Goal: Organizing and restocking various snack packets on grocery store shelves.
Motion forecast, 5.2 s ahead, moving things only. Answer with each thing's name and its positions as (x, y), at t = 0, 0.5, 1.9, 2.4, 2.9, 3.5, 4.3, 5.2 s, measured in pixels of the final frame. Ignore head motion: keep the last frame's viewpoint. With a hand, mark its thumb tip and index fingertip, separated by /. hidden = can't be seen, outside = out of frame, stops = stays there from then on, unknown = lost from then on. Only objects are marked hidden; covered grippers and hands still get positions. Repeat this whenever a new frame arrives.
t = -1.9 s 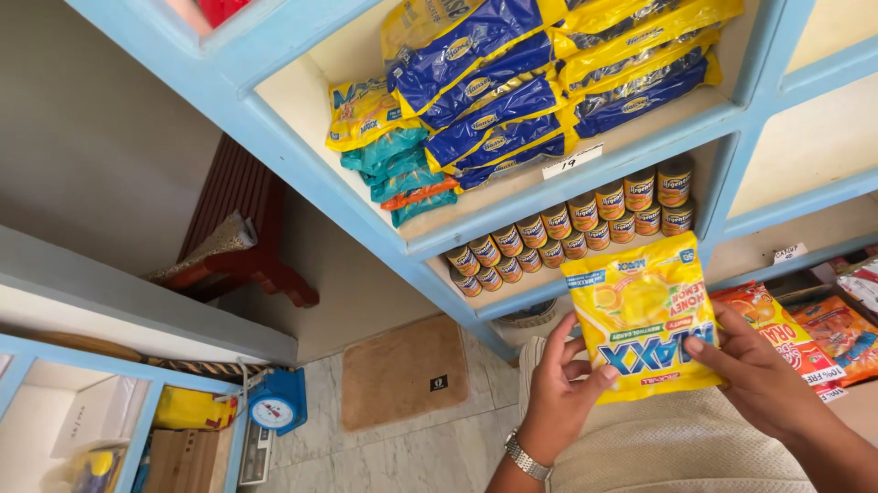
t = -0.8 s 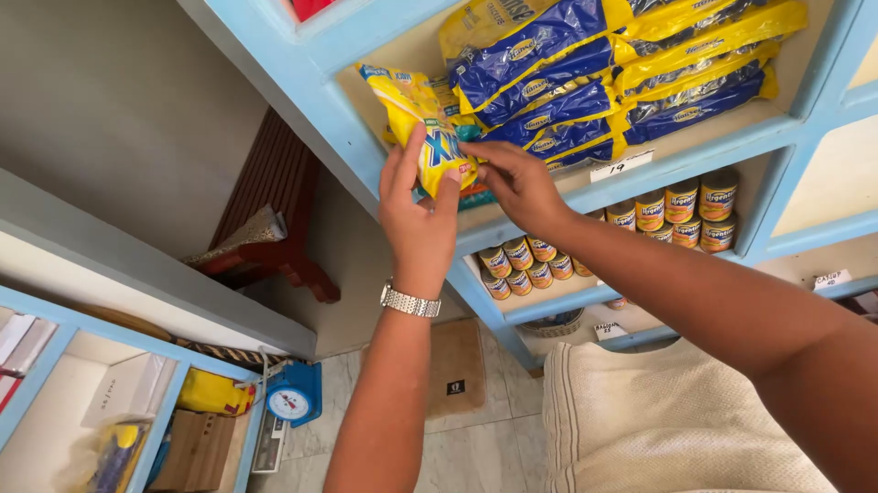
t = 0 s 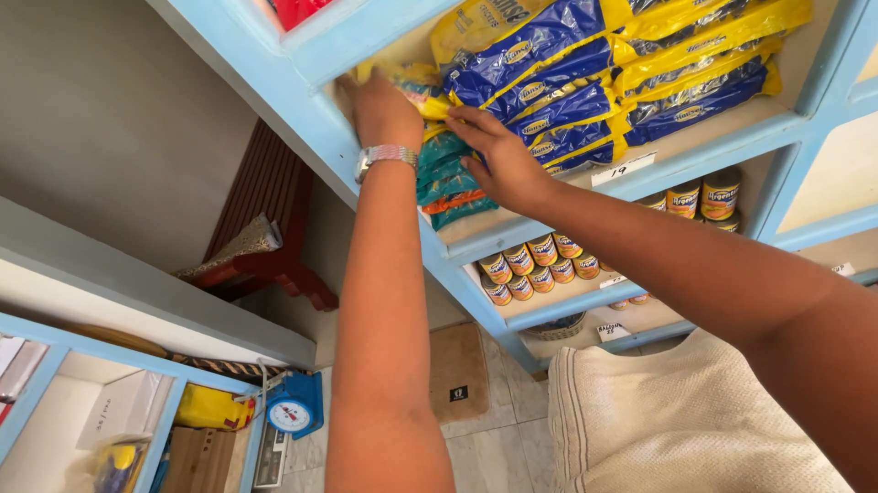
yellow Maxx candy bag: (412, 96) (426, 100) (400, 103) (392, 121) stops
left hand: (394, 89)/(382, 61) (400, 91)/(394, 94) (437, 99)/(418, 80) (440, 120)/(420, 87) (571, 363)/(576, 343) (567, 468)/(543, 430) (711, 364)/(712, 346) (827, 353)/(827, 354)
right hand: (466, 165)/(446, 121) (465, 191)/(448, 127) (497, 229)/(487, 197) (506, 239)/(480, 215) (628, 279)/(617, 262) (843, 450)/(869, 436) (762, 413)/(769, 406) (875, 411)/outside

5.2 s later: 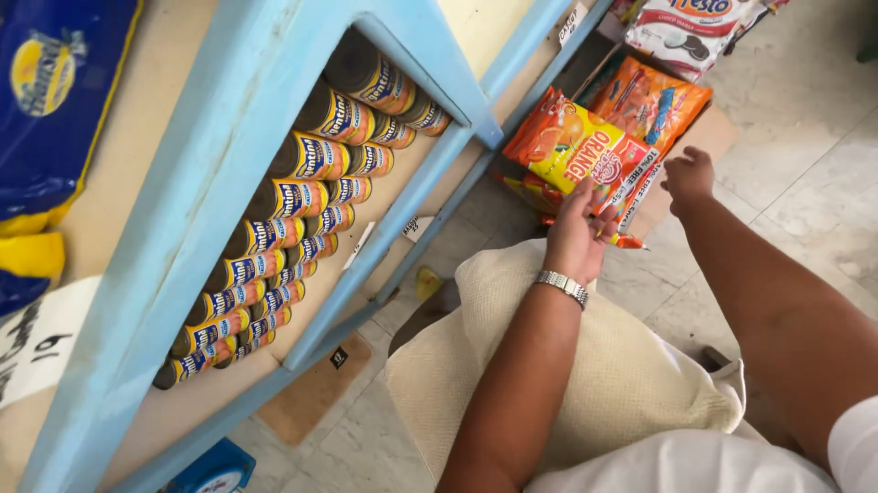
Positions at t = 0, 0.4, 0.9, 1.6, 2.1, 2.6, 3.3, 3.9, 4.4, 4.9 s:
orange Dynamite candy bag: (650, 107) (650, 107) (673, 89) (719, 180) (552, 418) outside (408, 482) outside outside outside
left hand: (584, 187)/(589, 179) (632, 165)/(637, 162) (643, 161)/(651, 158) (621, 189)/(624, 181) (517, 306)/(523, 280) (414, 393)/(420, 362) (371, 400)/(381, 376) (451, 447)/(460, 396) outside outside
right hand: (665, 162)/(682, 148) (676, 132)/(694, 128) (688, 135)/(693, 132) (788, 153)/(796, 148) (667, 266)/(658, 234) (539, 320)/(542, 330) (525, 351)/(515, 334) (530, 297)/(524, 282) (396, 464)/(364, 449) outside

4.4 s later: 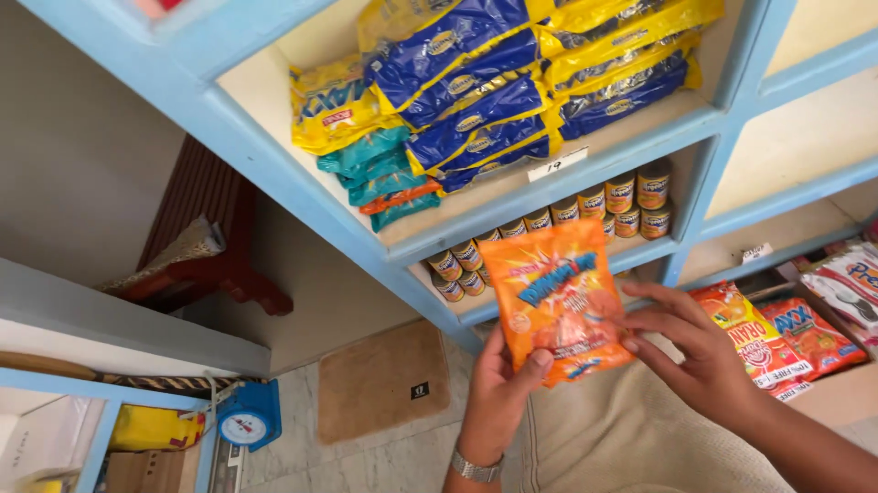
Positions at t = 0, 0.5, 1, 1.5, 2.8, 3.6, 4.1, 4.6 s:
orange Dynamite candy bag: (556, 301) (316, 126) (313, 88) (351, 91) (351, 100) (350, 88) (345, 98) hidden
left hand: (544, 353)/(536, 315) (343, 178)/(305, 135) (310, 90)/(287, 59) (313, 63)/(293, 44) (344, 47)/(340, 53) (330, 52)/(337, 54) (332, 66)/(327, 57) (491, 158)/(467, 133)
right hand: (632, 348)/(623, 319) (417, 168)/(391, 151) (376, 124)/(346, 91) (380, 110)/(366, 91) (406, 128)/(357, 97) (444, 166)/(392, 130) (635, 285)/(601, 254) outside

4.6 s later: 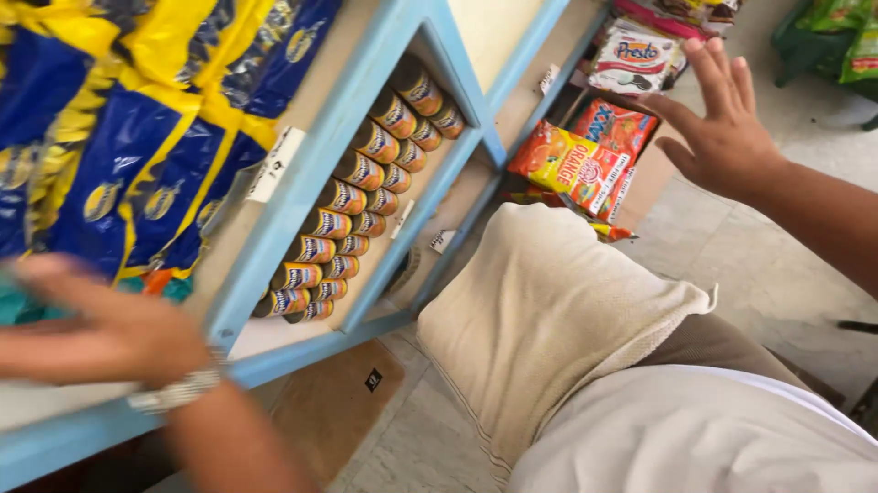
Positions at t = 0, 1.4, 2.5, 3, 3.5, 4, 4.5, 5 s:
red-orange Maxx candy bag: (615, 130) (615, 130) (628, 120) (638, 111) (683, 105) (707, 129) (581, 232) (492, 286)
left hand: (119, 262)/(58, 259) (631, 178)/(625, 171) (676, 131)/(653, 127) (676, 135)/(655, 131) (653, 145)/(608, 144) (660, 153)/(651, 152) (528, 259)/(528, 248) (467, 336)/(455, 304)
right hand: (656, 147)/(641, 105) (646, 183)/(642, 157) (630, 141)/(662, 136) (645, 133)/(662, 121) (692, 126)/(712, 102) (742, 125)/(732, 111) (618, 196)/(601, 182) (526, 246)/(513, 239)

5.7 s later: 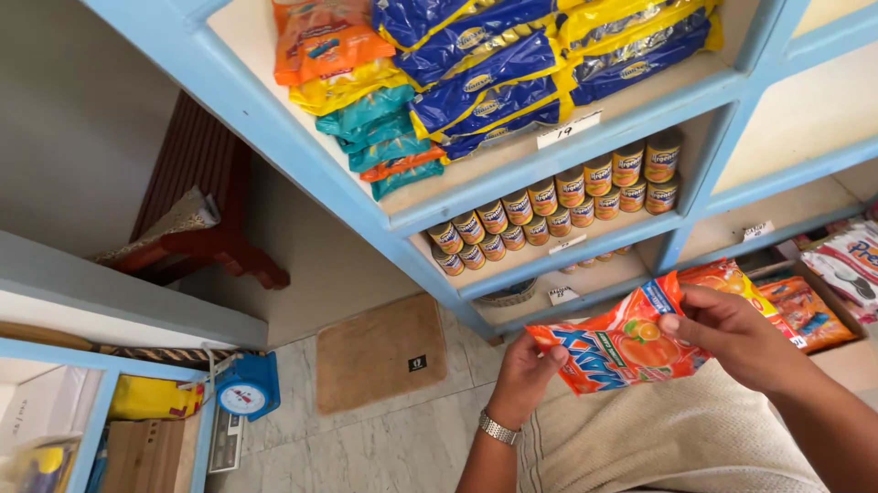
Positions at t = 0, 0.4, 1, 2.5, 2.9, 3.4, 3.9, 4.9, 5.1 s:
red-orange Maxx candy bag: (620, 342) (609, 327) (529, 237) (278, 41) outside outside outside hidden hidden
left hand: (562, 351)/(564, 331) (550, 351)/(562, 344) (505, 307)/(493, 268) outside outside outside outside (693, 309)/(708, 295) (724, 323)/(733, 307)
right hand: (668, 320)/(650, 310) (647, 301)/(652, 261) (582, 327)/(577, 271) (382, 5)/(376, 8) (393, 22)/outside (408, 30)/outside (440, 61)/(392, 26) (860, 290)/(868, 252) outside

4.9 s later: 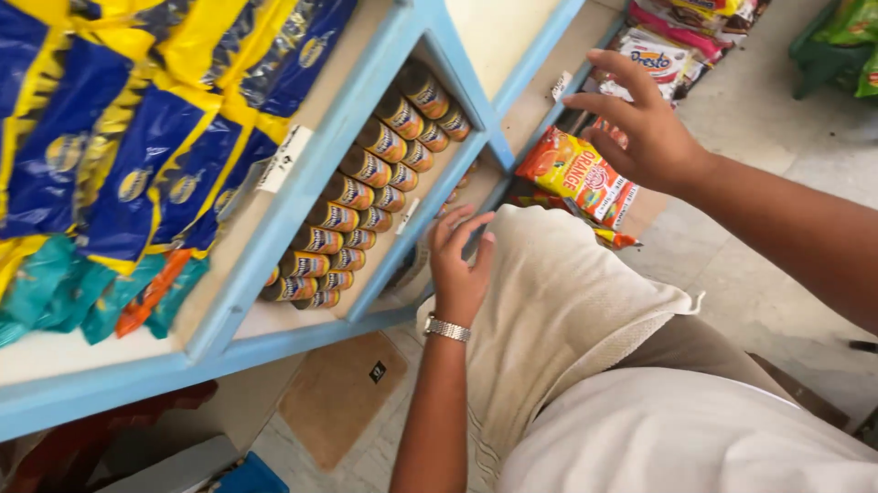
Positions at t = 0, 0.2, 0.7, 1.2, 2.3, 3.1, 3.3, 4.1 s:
orange Dynamite candy bag: (604, 134) (604, 134) (604, 134) (604, 134) (657, 132) (671, 120) (686, 107) (589, 221)
left hand: (490, 237)/(490, 219) (530, 221)/(528, 202) (593, 165)/(589, 154) (630, 153)/(624, 147) (694, 131)/(689, 130) (656, 160)/(647, 155) (638, 163)/(628, 161) (523, 235)/(525, 218)
right hand: (590, 139)/(569, 108) (636, 134)/(628, 103) (676, 168)/(669, 153) (663, 165)/(666, 153) (657, 148)/(678, 153) (686, 137)/(694, 120) (704, 128)/(718, 110) (634, 185)/(618, 180)

